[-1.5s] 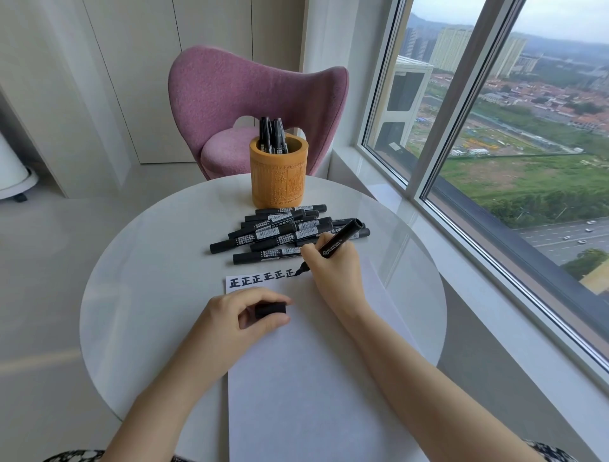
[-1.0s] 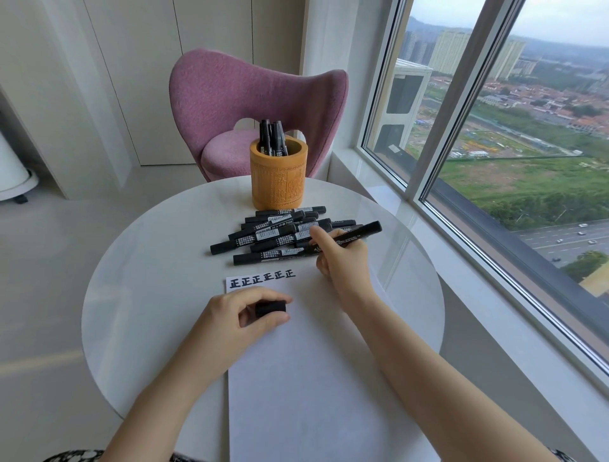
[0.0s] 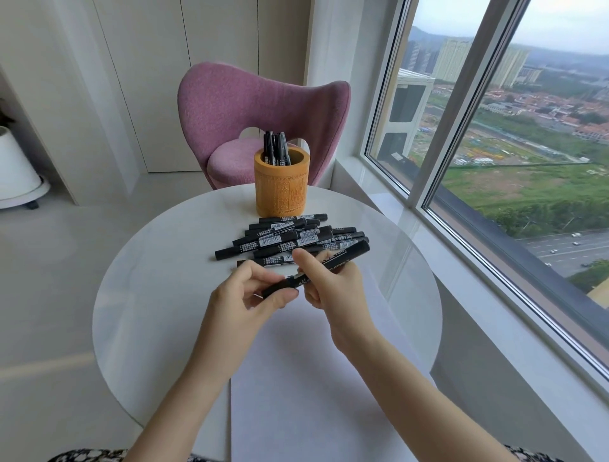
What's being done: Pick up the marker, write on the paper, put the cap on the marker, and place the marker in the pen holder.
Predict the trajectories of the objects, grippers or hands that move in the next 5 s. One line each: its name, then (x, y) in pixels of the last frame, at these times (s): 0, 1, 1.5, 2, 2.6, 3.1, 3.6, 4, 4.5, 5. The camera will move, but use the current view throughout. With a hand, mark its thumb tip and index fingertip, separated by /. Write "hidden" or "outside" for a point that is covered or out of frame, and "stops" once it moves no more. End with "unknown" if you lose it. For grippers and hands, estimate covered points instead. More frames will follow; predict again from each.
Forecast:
black marker: (319, 268) (285, 236) (302, 134) (296, 120) (295, 152) stops
black marker: (274, 260) (274, 260) (274, 260) (274, 260) (274, 260) (276, 232) (312, 230) (308, 244) (348, 230) (337, 248)
black marker cap: (275, 290) (253, 236) (306, 106) (301, 89) hidden hidden hidden hidden hidden hidden
black marker cap: hidden hidden hidden hidden hidden hidden hidden (269, 273) (262, 281) (279, 313)
left hand: (295, 293)/(280, 286) (274, 227)/(274, 232) (273, 257)/(277, 248) (268, 260)/(271, 244) (266, 264)/(271, 249) (259, 246)/(263, 237) (283, 250)/(288, 247) (296, 255)/(296, 271) (279, 277)/(287, 274) (298, 319)/(308, 301)
right hand: (298, 256)/(323, 275) (278, 246)/(282, 230) (298, 130)/(305, 128) (294, 114)/(299, 108) (291, 146)/(291, 128) (328, 169)/(323, 176) (295, 219)/(301, 237) (300, 241)/(296, 252) (332, 217)/(318, 229) (314, 247)/(326, 263)

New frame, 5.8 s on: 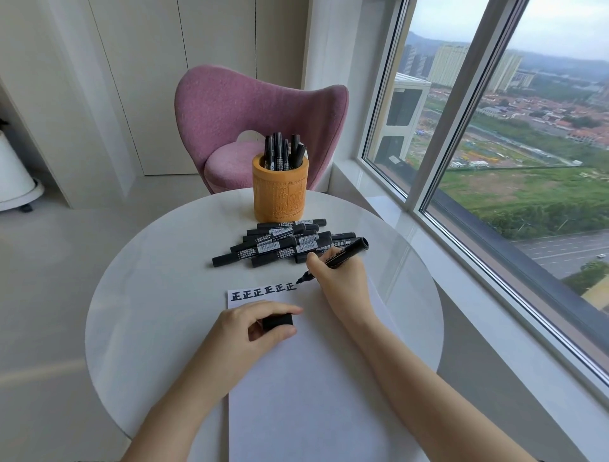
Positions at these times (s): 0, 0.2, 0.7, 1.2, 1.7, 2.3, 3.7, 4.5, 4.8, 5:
black marker: (334, 260) (334, 261) (338, 260) (337, 262) (336, 261) (334, 262) (341, 261) (358, 258) (348, 268) (330, 276)
black marker cap: (277, 322) (276, 321) (276, 321) (276, 322) (276, 321) (276, 322) (277, 322) (274, 298) (282, 295) (290, 299)
left hand: (296, 328)/(304, 312) (296, 328)/(304, 312) (295, 329)/(304, 313) (296, 329)/(305, 312) (295, 329)/(304, 313) (295, 328)/(304, 313) (294, 330)/(304, 313) (292, 302)/(282, 294) (300, 296)/(289, 287) (308, 303)/(298, 296)
right hand: (312, 256)/(321, 275) (315, 257)/(323, 273) (318, 257)/(324, 270) (316, 261)/(326, 273) (317, 261)/(325, 272) (314, 258)/(324, 273) (321, 262)/(331, 271) (327, 248)/(333, 261) (313, 258)/(324, 276) (304, 270)/(329, 285)

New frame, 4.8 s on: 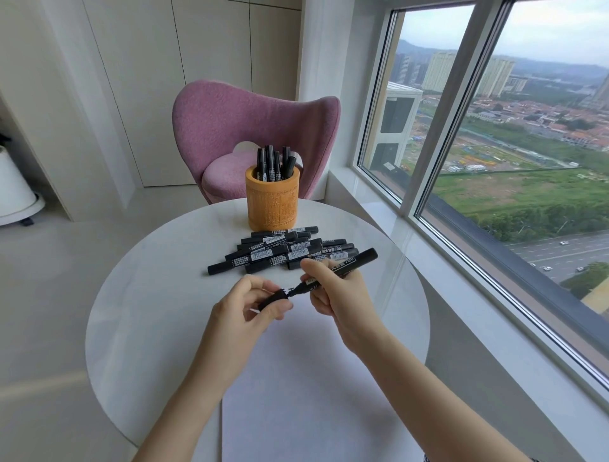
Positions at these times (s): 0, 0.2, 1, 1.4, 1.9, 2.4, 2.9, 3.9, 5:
black marker: (334, 272) (317, 281) (273, 252) (280, 213) (291, 134) (283, 162) (289, 167) stops
black marker: (280, 259) (280, 259) (280, 259) (280, 259) (280, 259) (280, 259) (280, 259) (298, 249) (333, 252)
black marker cap: (272, 300) (280, 304) (243, 260) (265, 200) (297, 108) hidden hidden hidden hidden
left hand: (290, 301)/(279, 292) (297, 307)/(287, 300) (262, 252)/(262, 253) (268, 232)/(262, 229) (254, 259)/(260, 252) (250, 260)/(256, 251) (258, 264)/(260, 250) (271, 262)/(270, 257) (287, 264)/(288, 270)
right hand: (302, 264)/(313, 281) (293, 276)/(316, 289) (288, 248)/(297, 250) (279, 221)/(286, 217) (291, 137)/(304, 119) (281, 160)/(282, 152) (296, 182)/(288, 179) (306, 245)/(305, 264) (324, 242)/(320, 257)

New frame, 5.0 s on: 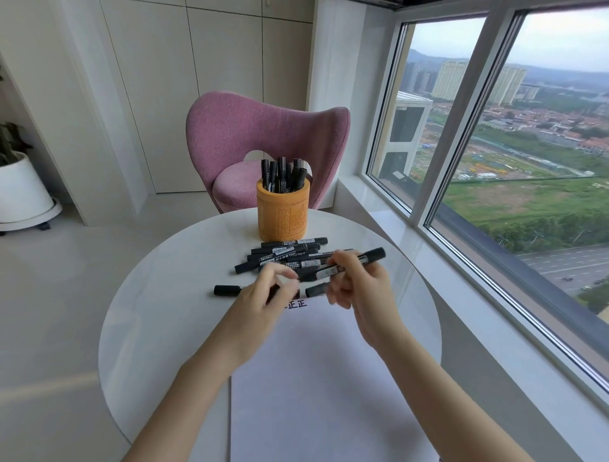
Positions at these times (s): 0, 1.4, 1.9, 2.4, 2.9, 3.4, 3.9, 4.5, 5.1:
black marker: (343, 266) (347, 280) stops
black marker cap: (273, 291) (289, 338) stops
left hand: (297, 278)/(298, 283) (308, 348)/(317, 330) stops
right hand: (334, 256)/(330, 270) (325, 274)/(336, 287) (322, 274)/(337, 296) (321, 275)/(335, 289) (328, 275)/(343, 288) (327, 280)/(340, 288) (327, 278)/(339, 289) (324, 279)/(336, 290) (323, 281)/(335, 291)

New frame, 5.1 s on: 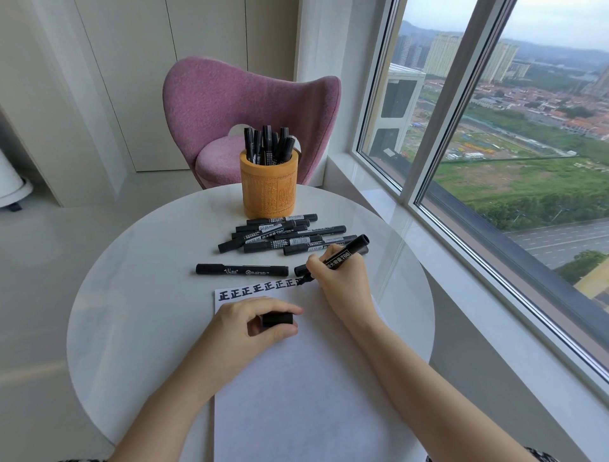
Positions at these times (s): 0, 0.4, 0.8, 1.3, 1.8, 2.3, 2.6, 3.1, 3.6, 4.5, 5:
black marker: (335, 259) (341, 258) (350, 254) (353, 254) (326, 272) (316, 260) (281, 238) (295, 178) (279, 128) (271, 152) (271, 152)
black marker: (303, 270) (303, 270) (303, 270) (303, 270) (303, 270) (303, 270) (303, 270) (303, 270) (303, 270) (326, 261) (336, 238)
black marker cap: (277, 319) (277, 319) (278, 319) (269, 288) (282, 292) (273, 276) (241, 247) (294, 151) (285, 108) hidden hidden
left hand: (297, 328)/(306, 309) (298, 329)/(306, 309) (298, 328)/(306, 307) (292, 291)/(280, 282) (303, 294)/(289, 286) (297, 275)/(292, 267) (264, 240)/(260, 240) (280, 253)/(282, 252) (279, 275)/(283, 274) (316, 258)/(313, 240) (312, 246)/(308, 237)
right hand: (313, 258)/(326, 268) (321, 258)/(334, 265) (327, 257)/(342, 263) (323, 245)/(355, 258) (302, 265)/(328, 279) (288, 243)/(316, 272) (303, 241)/(319, 218) (286, 181)/(293, 185) (283, 137)/(290, 89) (331, 239)/(315, 235) (335, 247)/(327, 260)

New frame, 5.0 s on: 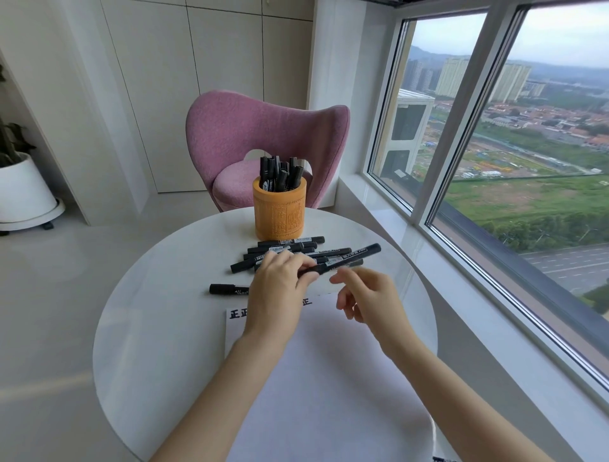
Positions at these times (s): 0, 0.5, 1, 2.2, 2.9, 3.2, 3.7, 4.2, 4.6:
black marker: (339, 261) (337, 278) (325, 284) (346, 274) stops
black marker cap: (308, 272) (308, 297) (298, 306) (292, 334) stops
left hand: (317, 268)/(313, 260) (328, 289)/(320, 292) (321, 290)/(312, 315) (306, 340)/(314, 324) stops
right hand: (339, 270)/(331, 281) (323, 268)/(337, 292) (317, 270)/(321, 299) (324, 267)/(338, 287) (326, 273)/(338, 288) (325, 273)/(338, 288) (330, 274)/(342, 286) stops

